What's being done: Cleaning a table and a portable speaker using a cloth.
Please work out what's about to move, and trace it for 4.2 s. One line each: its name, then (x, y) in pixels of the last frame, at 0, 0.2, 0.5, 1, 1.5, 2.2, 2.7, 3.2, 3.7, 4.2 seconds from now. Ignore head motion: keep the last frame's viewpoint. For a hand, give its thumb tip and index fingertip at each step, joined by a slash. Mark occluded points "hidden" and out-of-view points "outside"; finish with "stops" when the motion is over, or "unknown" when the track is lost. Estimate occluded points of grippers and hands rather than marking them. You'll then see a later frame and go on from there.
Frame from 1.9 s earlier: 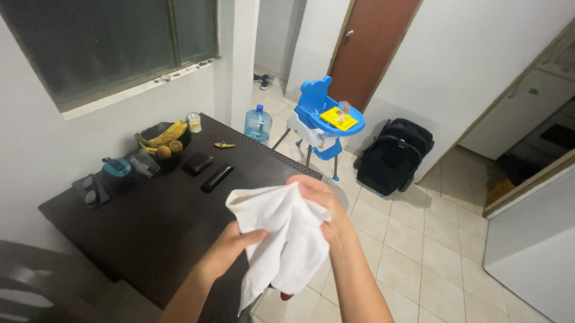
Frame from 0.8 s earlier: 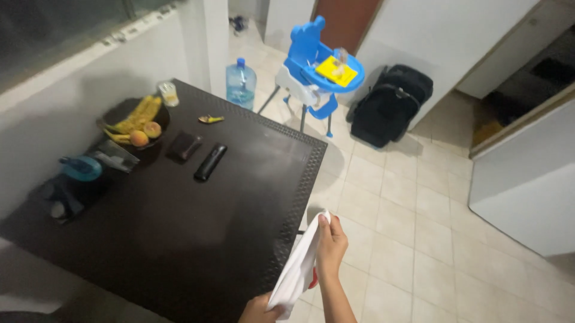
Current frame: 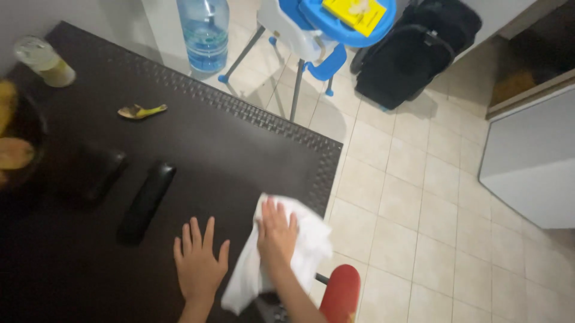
white cloth: (292, 247) (287, 193) (286, 186) (287, 200) (289, 260) (295, 268) (295, 174) (276, 154) (261, 185) (245, 190)
right hand: (259, 218)/(265, 200) (266, 163)/(271, 147) (262, 164)/(263, 148) (270, 183)/(265, 170) (263, 268)/(256, 251) (273, 270)/(270, 250) (292, 153)/(295, 139) (253, 138)/(248, 124) (239, 182)/(222, 170) (219, 193)/(205, 184)

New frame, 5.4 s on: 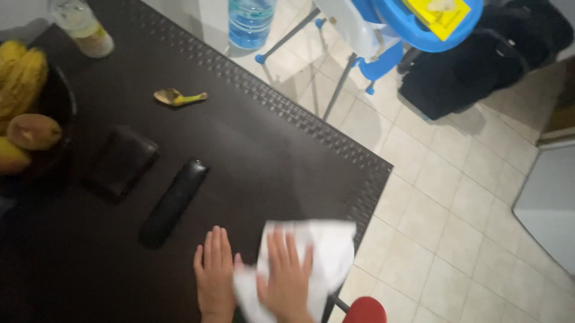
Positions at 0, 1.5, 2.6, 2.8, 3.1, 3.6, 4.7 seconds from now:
white cloth: (305, 265) (312, 218) (184, 305) outside (237, 304) outside (271, 311)
left hand: (235, 257)/(221, 230) (235, 256)/(218, 229) outside outside outside outside outside
right hand: (257, 267)/(273, 228) (302, 204)/(309, 180) (151, 312)/(141, 286) outside (210, 307)/(208, 278) outside (248, 301)/(250, 271)

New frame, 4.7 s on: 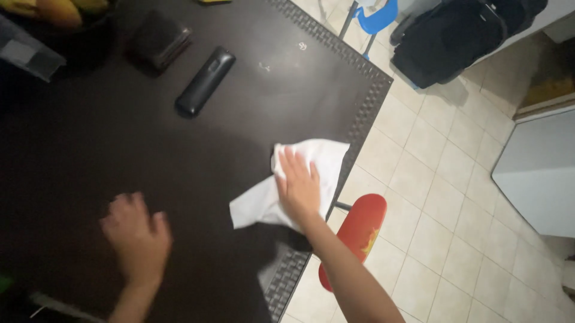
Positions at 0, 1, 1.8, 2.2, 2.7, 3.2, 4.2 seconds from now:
white cloth: (295, 187) (306, 196) (332, 69) (343, 138) (323, 241) outside outside
left hand: (157, 215)/(134, 196) (252, 148)/(230, 123) (253, 150)/(232, 128) (253, 147)/(229, 122) (219, 182)/(214, 174) outside/(241, 299) outside
right hand: (276, 177)/(279, 155) (284, 210)/(282, 195) (329, 59)/(336, 43) (366, 133)/(375, 140) (342, 220)/(347, 221) outside outside

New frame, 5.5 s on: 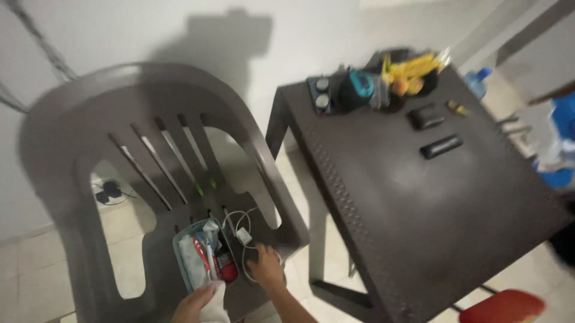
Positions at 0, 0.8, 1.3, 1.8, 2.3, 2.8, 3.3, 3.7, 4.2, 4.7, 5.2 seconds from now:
white cloth: (214, 307) (194, 263) (197, 260) (272, 269) outside outside outside outside outside outside outside
white charging cable: (244, 235) (250, 246) (251, 218) (270, 230) (400, 286) outside outside outside outside outside outside
white charger plug: (243, 236) (240, 230) (246, 232) (308, 277) outside outside outside outside outside outside outside
left hand: (207, 285)/(216, 283) (179, 246)/(195, 249) (196, 253)/(203, 243) (278, 231)/(293, 220) outside outside outside outside outside outside outside
right hand: (249, 264)/(257, 247) (238, 240)/(246, 224) (245, 237)/(250, 221) (293, 282)/(301, 269) outside outside outside outside outside outside outside

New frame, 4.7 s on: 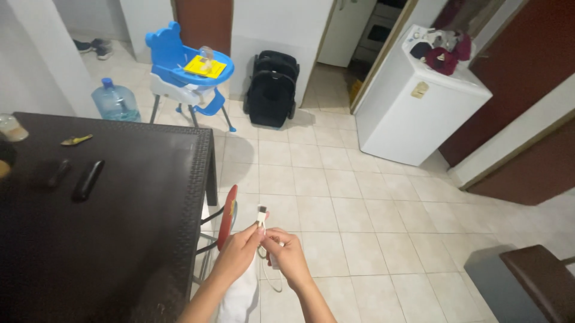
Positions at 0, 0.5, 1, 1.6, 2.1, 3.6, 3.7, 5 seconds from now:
white cloth: (239, 294) (238, 304) (212, 278) (232, 288) (204, 294) (219, 286) (215, 278) (158, 309)
white charging cable: (266, 247) (272, 246) (277, 225) (262, 227) (259, 230) (248, 255) (249, 253) (158, 233)
white charger plug: (275, 259) (283, 238) (277, 244) (270, 251) (284, 257) hidden hidden hidden
left hand: (259, 229)/(263, 220) (276, 254)/(274, 256) (238, 243)/(237, 246) (252, 241)/(250, 239) (236, 250)/(235, 239) (260, 243)/(266, 231) (257, 243)/(264, 233) (170, 257)/(164, 251)
right hand: (264, 237)/(260, 239) (277, 212)/(274, 214) (321, 200)/(318, 200) (266, 226)/(256, 216) (266, 235)/(265, 241) (256, 245)/(261, 245) (256, 242)/(267, 239) (169, 231)/(171, 241)

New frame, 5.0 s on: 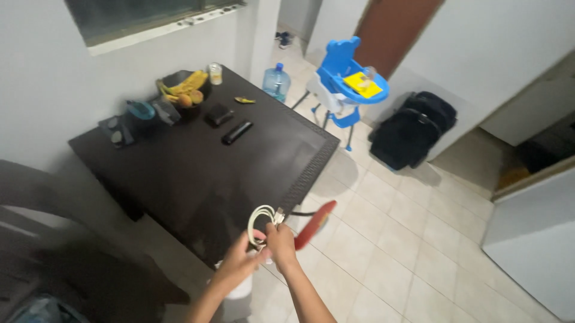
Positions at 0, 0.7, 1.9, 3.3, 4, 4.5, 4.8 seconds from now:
white cloth: (236, 289) (199, 191) (251, 220) (163, 190) (166, 184) stops
white charging cable: (263, 223) (219, 169) (241, 187) (164, 168) (155, 152) (156, 157) (158, 157)
white charger plug: hidden (230, 195) (269, 206) (176, 169) (156, 148) (158, 155) (161, 157)
left hand: (266, 251)/(261, 241) (206, 176)/(214, 185) (228, 185)/(237, 195) (151, 168)/(159, 175) (152, 157)/(147, 160) (147, 161)/(145, 165) (146, 161)/(146, 162)
right hand: (270, 226)/(267, 234) (225, 172)/(224, 178) (251, 192)/(253, 188) (169, 161)/(177, 150) (153, 151)/(161, 144) (158, 149)/(165, 144) (164, 149)/(169, 150)

